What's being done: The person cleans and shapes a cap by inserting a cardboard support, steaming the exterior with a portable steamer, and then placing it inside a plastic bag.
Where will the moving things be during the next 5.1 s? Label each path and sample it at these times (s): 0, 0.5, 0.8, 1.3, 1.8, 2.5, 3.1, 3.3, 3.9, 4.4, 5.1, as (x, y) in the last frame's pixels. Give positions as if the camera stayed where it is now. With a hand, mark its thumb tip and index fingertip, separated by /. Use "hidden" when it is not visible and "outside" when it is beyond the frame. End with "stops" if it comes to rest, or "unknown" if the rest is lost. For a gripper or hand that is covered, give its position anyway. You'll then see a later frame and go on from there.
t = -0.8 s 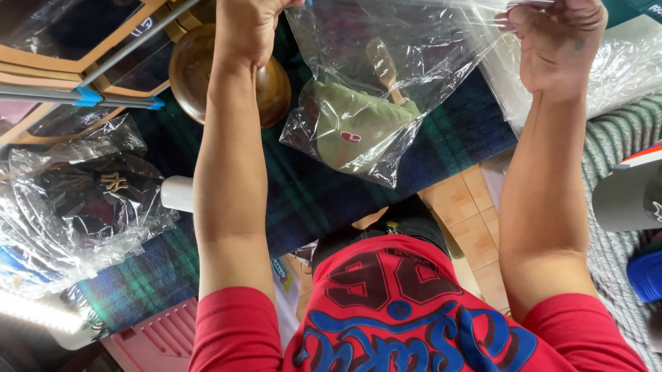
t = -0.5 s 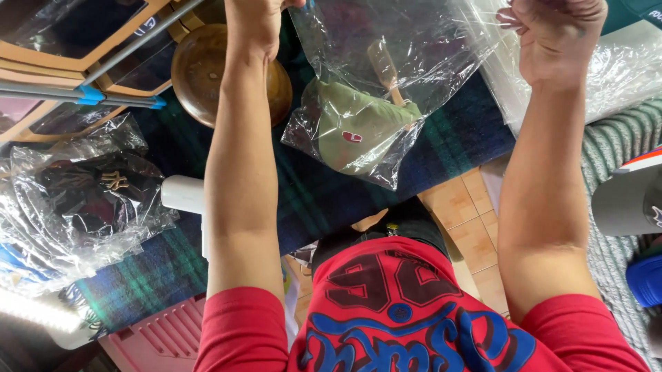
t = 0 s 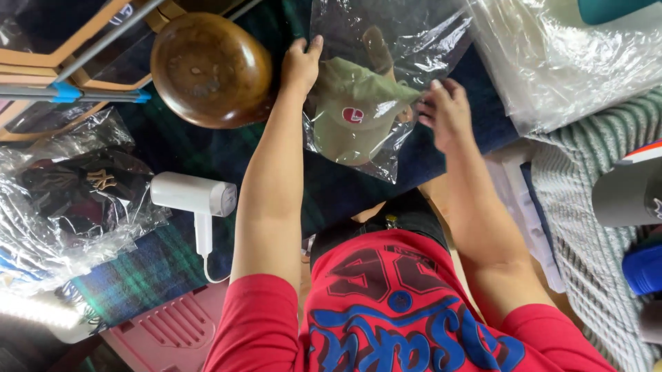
green cap in clear plastic bag: (358, 109) (359, 137) (358, 193) (337, 214) (311, 182) (318, 157) (316, 160) (320, 157) (318, 164) (324, 155) (261, 219)
left hand: (319, 35)/(310, 39) (303, 93)/(295, 98) (297, 159)/(302, 151) (299, 230)/(290, 207) (251, 191)/(245, 169) (279, 173)/(266, 167) (272, 159)/(249, 151) (271, 147)/(269, 143) (261, 154)/(248, 152) (321, 173)/(284, 164) (227, 235)/(229, 239)
right hand: (438, 79)/(451, 74) (427, 95)/(443, 74) (419, 141)/(417, 116) (379, 183)/(376, 155) (362, 134)/(361, 123) (355, 122)/(361, 91) (343, 133)/(359, 101) (345, 131)/(352, 104) (333, 133)/(347, 97) (335, 138)/(349, 102) (253, 186)/(239, 152)

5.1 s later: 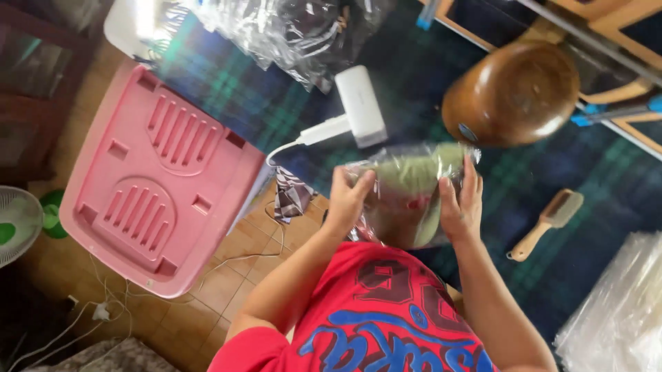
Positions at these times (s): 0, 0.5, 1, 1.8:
green cap in clear plastic bag: (407, 194) outside outside (344, 1)
left hand: (371, 170)/(357, 168) (300, 31)/(286, 29) (321, 50)/(290, 48) (289, 68)/(280, 58)
right hand: (443, 177)/(467, 152) outside (336, 7)/outside (342, 35)/outside

